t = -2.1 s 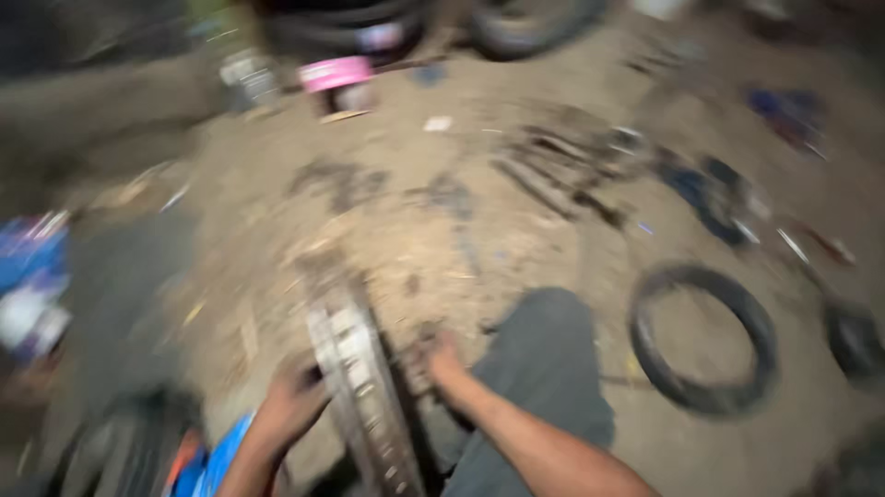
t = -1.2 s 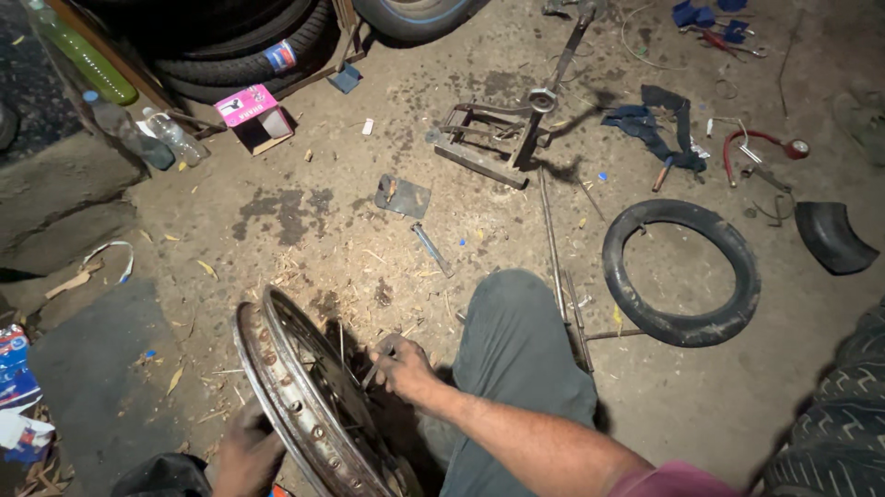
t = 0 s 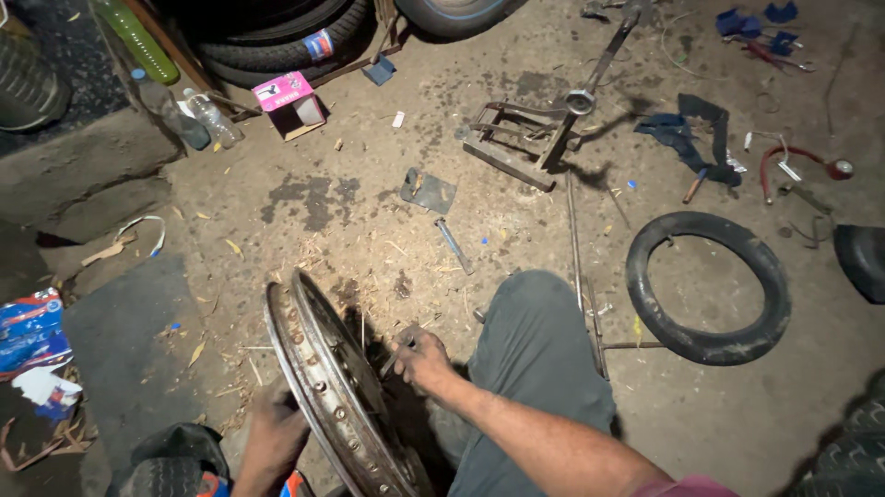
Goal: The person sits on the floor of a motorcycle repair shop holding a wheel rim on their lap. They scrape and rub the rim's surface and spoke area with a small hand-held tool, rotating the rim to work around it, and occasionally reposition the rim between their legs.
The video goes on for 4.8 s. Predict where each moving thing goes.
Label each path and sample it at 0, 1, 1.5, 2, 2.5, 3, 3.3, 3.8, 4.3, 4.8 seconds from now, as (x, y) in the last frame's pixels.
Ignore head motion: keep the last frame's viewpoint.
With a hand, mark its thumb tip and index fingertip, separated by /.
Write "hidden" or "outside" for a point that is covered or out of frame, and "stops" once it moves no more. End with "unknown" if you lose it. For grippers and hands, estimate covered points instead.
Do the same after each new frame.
metal spoked wheel rim: (339, 393) (309, 359) (310, 382) (314, 380) (327, 397) (348, 428) (348, 428) (341, 421) (339, 428) (312, 402)
left hand: (319, 400)/(320, 378) (313, 390)/(302, 374) (301, 400)/(291, 382) (307, 395)/(295, 381) (314, 403)/(305, 391) (322, 400)/(301, 395) (320, 400)/(295, 395) (313, 398)/(296, 391) (310, 404)/(291, 395) (312, 404)/(301, 389)
right hand: (392, 345)/(396, 345) (387, 350)/(384, 345) (380, 353)/(382, 351) (385, 350)/(387, 349) (390, 351)/(391, 351) (392, 350)/(394, 353) (394, 353)/(394, 354) (385, 354)/(386, 356) (386, 349)/(387, 352) outside

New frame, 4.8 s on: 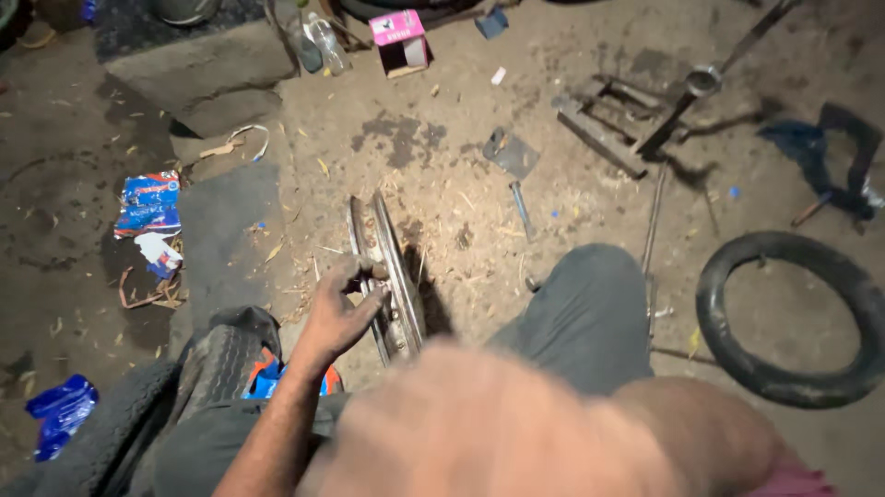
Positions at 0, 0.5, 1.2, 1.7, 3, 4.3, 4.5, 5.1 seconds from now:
metal spoked wheel rim: (390, 287) (394, 291) (398, 300) (368, 270) (370, 305) (368, 326) (369, 327) (374, 331)
small silver wrench: hidden hidden hidden hidden (435, 261) (410, 349) (412, 347) (418, 343)
left hand: (389, 288)/(382, 274) (371, 287)/(360, 267) (363, 269)/(368, 268) (357, 261)/(337, 240) (341, 311)/(348, 313) (362, 325)/(371, 318) (362, 325)/(371, 315) (374, 324)/(382, 316)
right hand: (361, 493)/(382, 443) (377, 457)/(346, 399) (381, 287)/(388, 262) (465, 193)/(474, 197) (442, 274)/(460, 278) (423, 354)/(419, 356) (418, 353)/(414, 354) (417, 342)/(406, 336)

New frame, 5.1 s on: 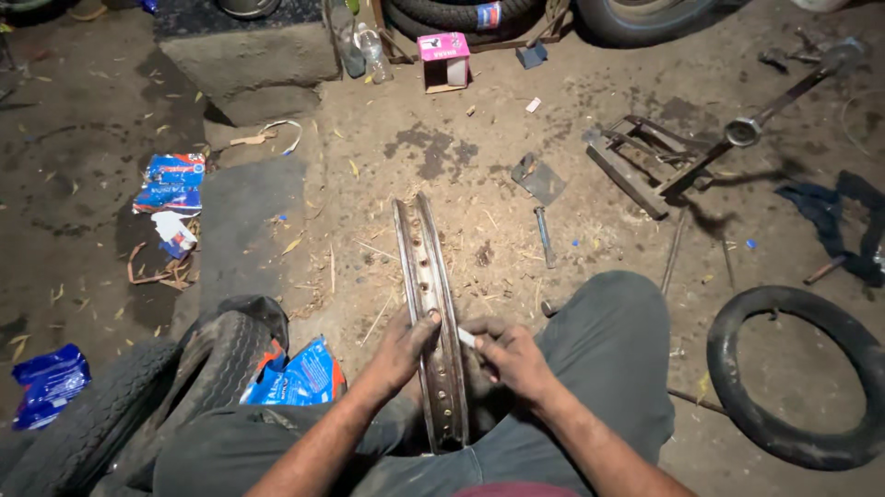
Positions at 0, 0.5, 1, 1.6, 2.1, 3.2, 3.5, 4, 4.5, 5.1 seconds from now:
metal spoked wheel rim: (433, 324) (425, 313) (418, 272) (427, 326) (413, 325) (406, 286) (410, 274) (403, 303) (402, 325) (391, 308)
small silver wrench: (474, 342) (468, 318) (465, 280) (460, 281) (456, 282) (451, 308) (457, 298) (447, 288) (436, 278) (428, 329)
left hand: (435, 317)/(439, 311) (431, 307)/(435, 298) (422, 282)/(416, 263) (430, 317)/(428, 294) (416, 308)/(427, 296) (409, 288)/(412, 275) (412, 290)/(404, 269) (402, 300)/(411, 288) (397, 317)/(405, 305) (392, 312)/(403, 314)
right hand: (474, 341)/(461, 334) (479, 305)/(468, 305) (484, 245)/(469, 242) (437, 249)/(428, 250) (452, 271)/(458, 268) (445, 299)/(435, 301) (466, 277)/(453, 292) (413, 237)/(405, 244) (418, 277)/(430, 265) (439, 312)/(426, 322)

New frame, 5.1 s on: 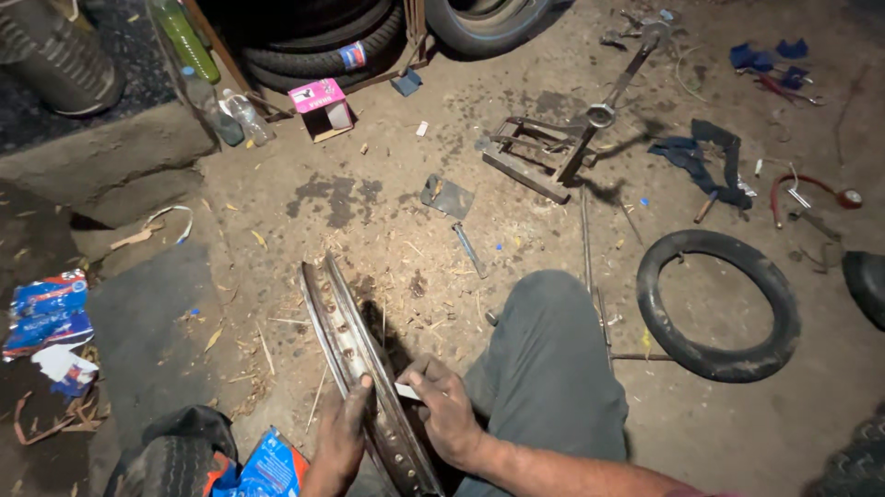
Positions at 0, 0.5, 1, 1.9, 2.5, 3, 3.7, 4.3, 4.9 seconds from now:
metal spoked wheel rim: (364, 380) (357, 359) (366, 385) (347, 357) (353, 360) (355, 383) (340, 358) (349, 361) (345, 376)
small silver wrench: (411, 392) (400, 354) (391, 322) (399, 362) (390, 346) (384, 334) (392, 361) (389, 368) (386, 374)
left hand: (366, 384)/(377, 380) (353, 367)/(361, 362) (356, 379)/(365, 389) (347, 381)/(358, 367) (357, 380)/(360, 366) (352, 385)/(367, 379) (347, 379)/(355, 366) (360, 380)/(369, 371) (349, 383)/(361, 374)
right hand: (416, 370)/(406, 385) (345, 278)/(346, 294) (371, 321)/(384, 314) (412, 329)/(397, 350) (352, 304)/(347, 316) (367, 337)/(376, 332) (413, 321)/(399, 353) (349, 319)/(346, 316) (386, 356)/(397, 359)

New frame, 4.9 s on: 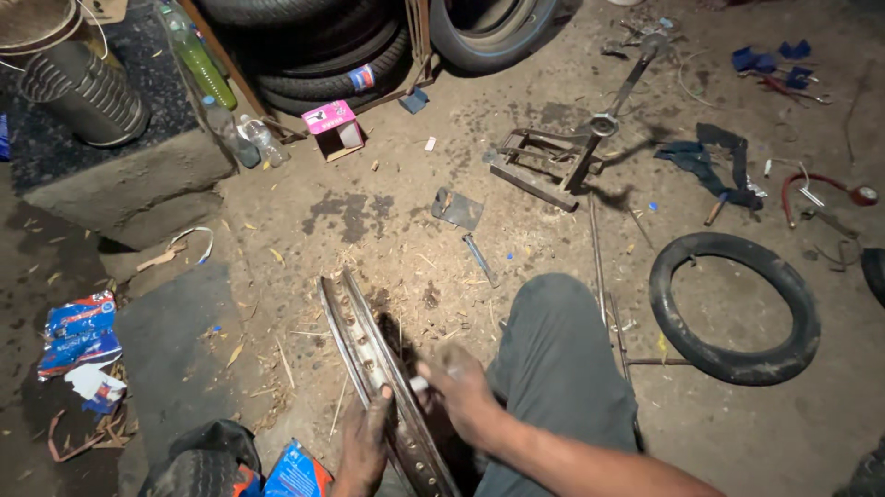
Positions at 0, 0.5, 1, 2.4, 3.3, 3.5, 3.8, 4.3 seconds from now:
metal spoked wheel rim: (380, 387) (369, 369) (388, 372) (373, 369) (399, 383) (399, 384) (395, 387) (390, 387)
small silver wrench: (420, 384) (413, 361) hidden (422, 364) (435, 374) (443, 355) (402, 315) (420, 360)
left hand: (385, 393)/(395, 384) (373, 384)/(384, 375) (393, 383)/(397, 371) (381, 394)/(386, 373) (399, 372)/(405, 361) (401, 372)/(404, 365) (398, 375)/(397, 351) (386, 383)/(395, 374)
right hand: (420, 366)/(430, 369) (410, 350)/(407, 328) (382, 332)/(385, 327) (437, 332)/(421, 353) (440, 366)/(449, 367) (436, 356)/(441, 351) (392, 328)/(389, 327) (419, 353)/(424, 353)

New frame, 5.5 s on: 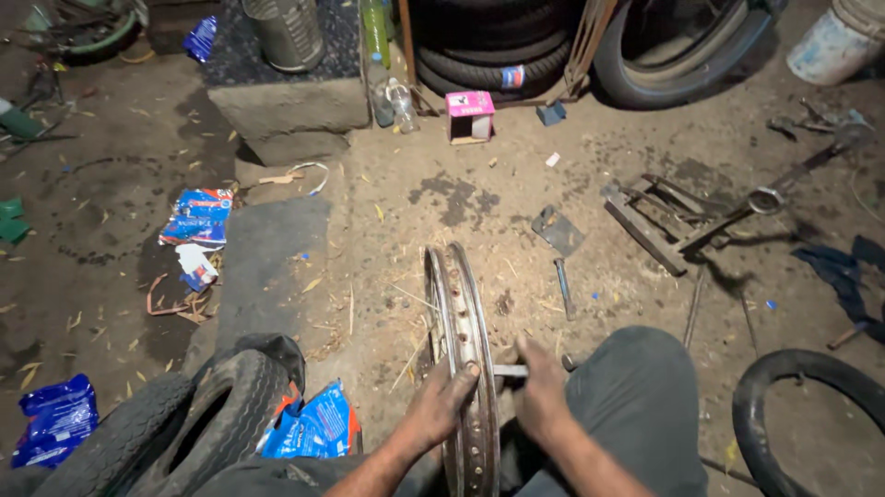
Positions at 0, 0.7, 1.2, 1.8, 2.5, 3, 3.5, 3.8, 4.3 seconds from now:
metal spoked wheel rim: (466, 370) (463, 384) (465, 380) (446, 353) (454, 350) (446, 339) (446, 338) (440, 333) (436, 349)
small silver wrench: (510, 370) (505, 383) (501, 392) (513, 389) (501, 355) (496, 362) (496, 366) (496, 369) (483, 402)
left hand: (473, 368)/(467, 343) (469, 372)/(471, 355) (471, 368)/(475, 361) (451, 371)/(458, 369) (459, 374)/(466, 356) (450, 365)/(452, 340) (451, 360)/(452, 339) (453, 351)/(458, 343) (442, 358)/(445, 364)
right hand: (518, 362)/(508, 353) (468, 322)/(476, 306) (508, 396)/(516, 397) (504, 382)/(511, 379) (495, 351)/(496, 348) (490, 362)/(495, 356) (457, 332)/(453, 325) (497, 363)/(508, 359) (481, 407)/(494, 402)

